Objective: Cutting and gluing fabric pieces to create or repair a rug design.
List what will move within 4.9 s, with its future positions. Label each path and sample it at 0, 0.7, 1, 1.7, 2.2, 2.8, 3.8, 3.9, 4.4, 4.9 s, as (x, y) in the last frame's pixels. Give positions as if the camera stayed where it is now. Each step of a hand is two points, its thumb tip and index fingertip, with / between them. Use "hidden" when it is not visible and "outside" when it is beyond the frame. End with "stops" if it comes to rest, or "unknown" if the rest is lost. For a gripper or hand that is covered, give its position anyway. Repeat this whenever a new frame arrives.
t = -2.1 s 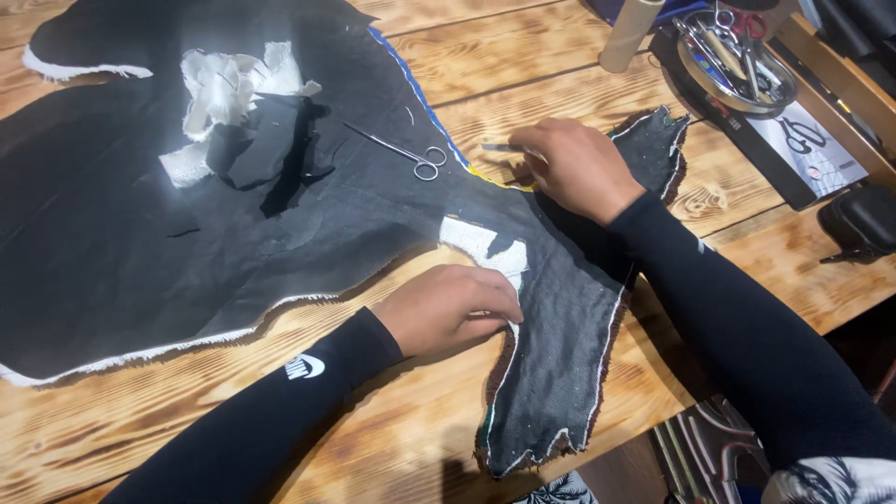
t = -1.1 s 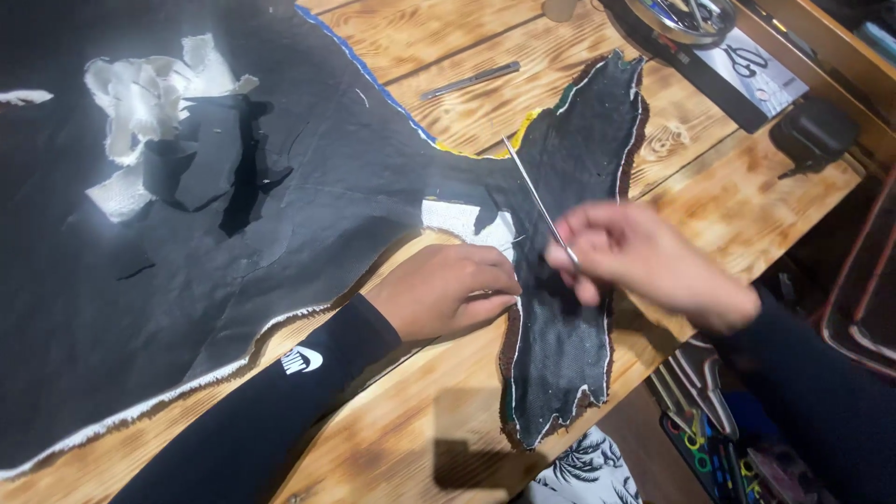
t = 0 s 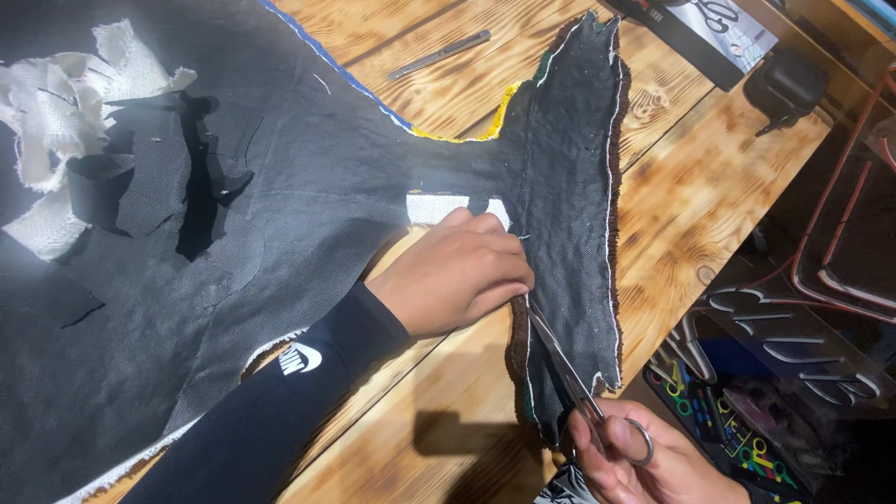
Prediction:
silver metal scissors: (577, 389) (567, 382) (563, 382) (570, 379) (566, 379) (580, 379) (598, 365) (598, 364) (591, 371) (590, 372)
left hand: (521, 297)/(521, 293) (512, 302)/(515, 295) (513, 301)/(515, 295) (518, 289)/(518, 289) (519, 289)/(520, 288) (522, 285)/(521, 284) (528, 283)/(525, 281) stops
right hand: (622, 417)/(581, 442) (592, 420)/(564, 435) (587, 421)/(566, 444) (594, 410)/(574, 434) (583, 413)/(568, 435) (612, 402)/(595, 435) (651, 376)/(626, 412) (649, 374)/(622, 409) (631, 382)/(607, 413) (628, 380)/(598, 413)

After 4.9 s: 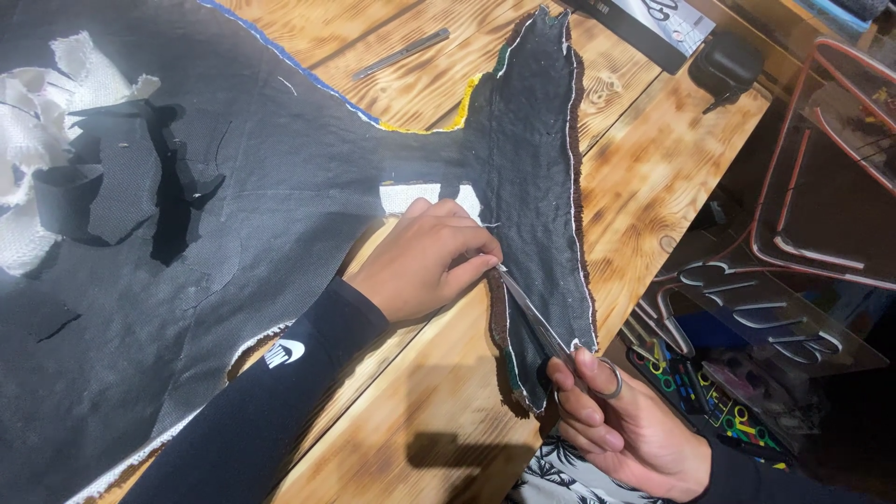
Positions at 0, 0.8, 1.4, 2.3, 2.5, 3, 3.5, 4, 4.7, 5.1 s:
left hand: (493, 265)/(491, 263) (494, 264)/(494, 262) (495, 263)/(493, 259) (494, 262)/(495, 258) (494, 261)/(495, 259) (484, 276)/(490, 273) (481, 275)/(487, 272) (479, 278)/(488, 276) (483, 272)/(486, 268) (475, 276)/(486, 265)
right hand: (590, 349)/(567, 385) (579, 361)/(562, 393) (590, 354)/(570, 390) (593, 357)/(571, 393) (590, 355)/(568, 391) (567, 372)/(570, 407) (567, 369)/(579, 410) (553, 377)/(555, 411) (562, 373)/(561, 410) (554, 376)/(561, 408)

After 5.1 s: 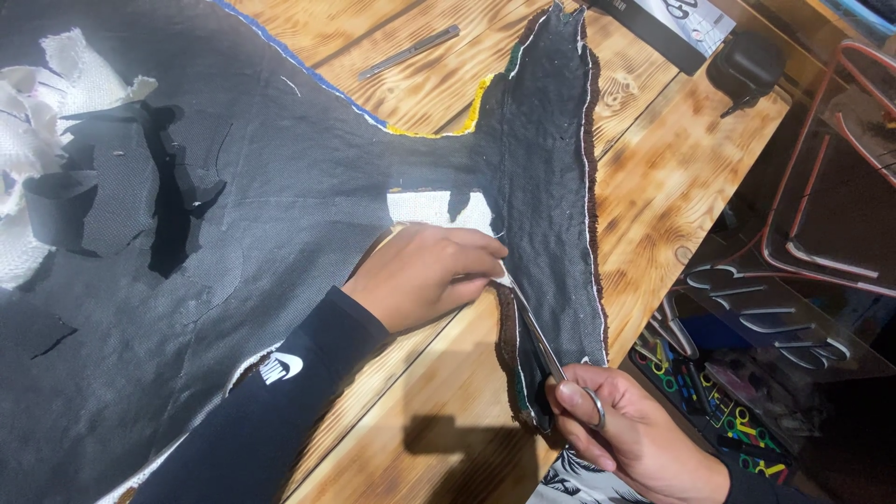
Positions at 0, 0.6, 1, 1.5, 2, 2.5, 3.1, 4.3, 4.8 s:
white backing fabric piece: (465, 217) (473, 213) (479, 215) (484, 216) (487, 224) stops

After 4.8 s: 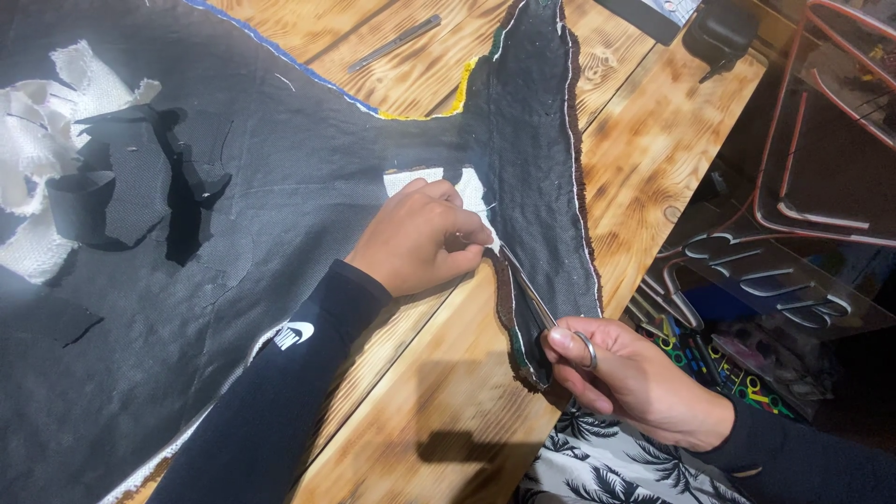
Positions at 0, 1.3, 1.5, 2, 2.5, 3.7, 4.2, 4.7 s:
left hand: (478, 254)/(483, 245) (475, 257)/(476, 248) (475, 256)/(478, 245) (472, 256)/(477, 247) (474, 253)/(477, 246) (474, 260)/(478, 248) (478, 246)/(474, 236) (477, 235)/(483, 225)

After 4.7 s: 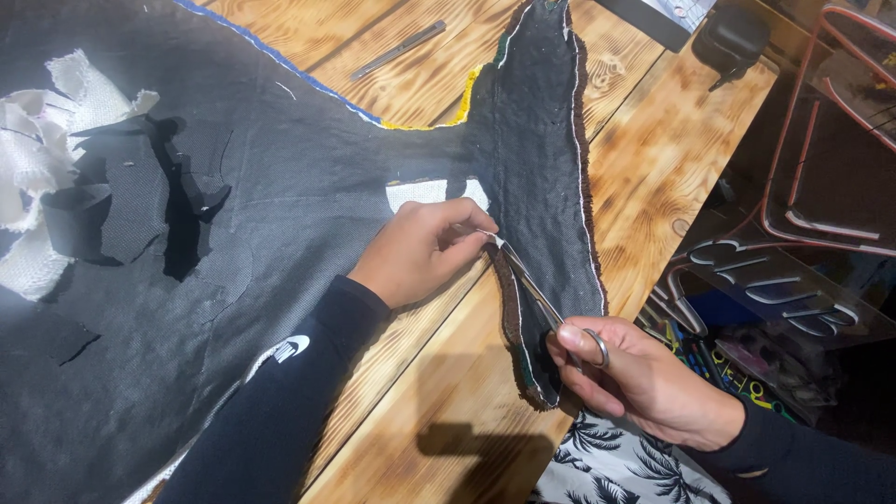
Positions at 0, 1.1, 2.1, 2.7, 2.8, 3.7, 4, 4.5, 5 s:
left hand: (482, 241)/(488, 230) (489, 233)/(495, 222) (491, 231)/(496, 220) (478, 254)/(481, 245) (481, 255)/(481, 246) (474, 247)/(483, 236) (476, 253)/(482, 238) (474, 260)/(480, 244) (473, 262)/(479, 248)
right hand: (565, 327)/(569, 372) (582, 317)/(576, 362) (581, 314)/(568, 355) (561, 334)/(563, 370) (557, 337)/(570, 374) (582, 322)/(582, 361) (577, 321)/(578, 358) (566, 334)/(588, 362) (566, 335)/(587, 366)

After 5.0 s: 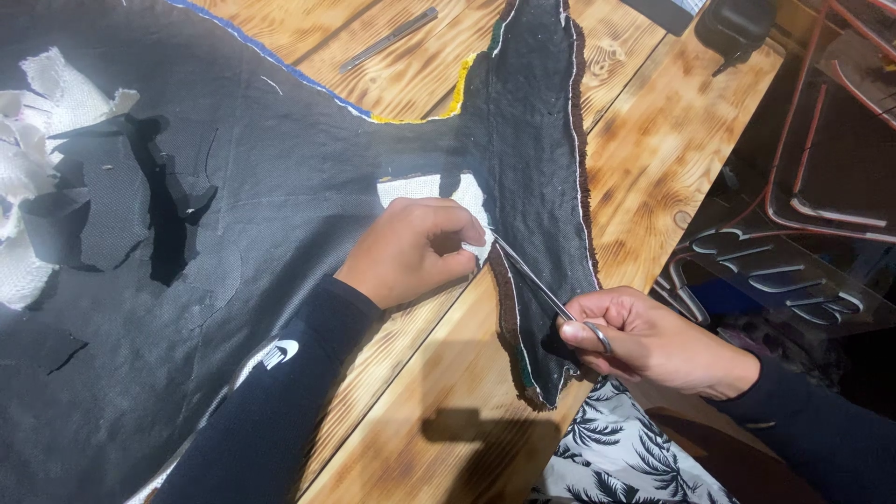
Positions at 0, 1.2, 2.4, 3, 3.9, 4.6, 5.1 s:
silver metal scissors: (550, 300) (550, 296) (561, 290) (570, 298) (570, 279) stops
white backing fabric piece: (469, 199) (470, 201) (493, 212) (497, 210) (491, 207) stops
left hand: (469, 256)/(475, 242) (468, 251)/(469, 237) (493, 208)/(495, 201) stops
right hand: (565, 328)/(586, 358) (569, 327)/(592, 355) (587, 305)/(586, 346) (612, 300)/(592, 346) (614, 272)/(603, 312) (621, 268)/(613, 308) (625, 268)/(617, 308)

